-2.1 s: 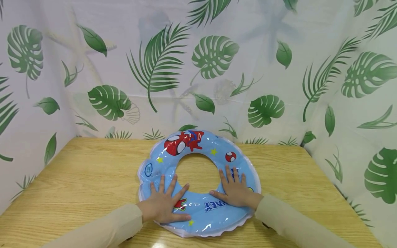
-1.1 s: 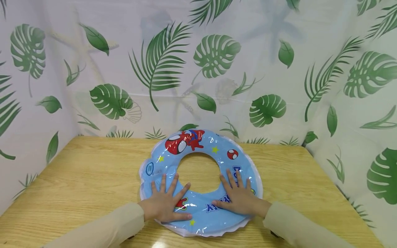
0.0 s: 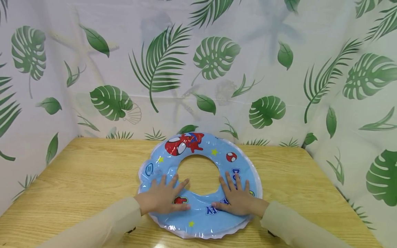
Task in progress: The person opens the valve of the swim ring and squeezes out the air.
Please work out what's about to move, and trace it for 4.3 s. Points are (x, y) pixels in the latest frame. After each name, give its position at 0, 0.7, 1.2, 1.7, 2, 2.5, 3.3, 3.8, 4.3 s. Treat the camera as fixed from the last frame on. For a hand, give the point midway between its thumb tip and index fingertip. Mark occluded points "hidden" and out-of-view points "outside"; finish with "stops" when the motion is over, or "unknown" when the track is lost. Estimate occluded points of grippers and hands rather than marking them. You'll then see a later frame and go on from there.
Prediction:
left hand: (197, 186) (189, 150) (188, 155) stops

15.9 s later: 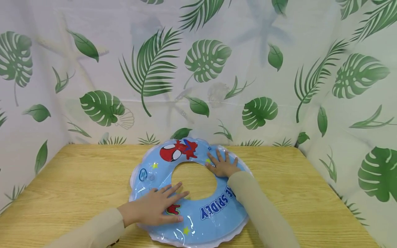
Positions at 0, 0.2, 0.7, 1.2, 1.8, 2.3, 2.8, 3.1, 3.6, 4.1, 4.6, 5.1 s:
left hand: (193, 197) (185, 180) (179, 176) stops

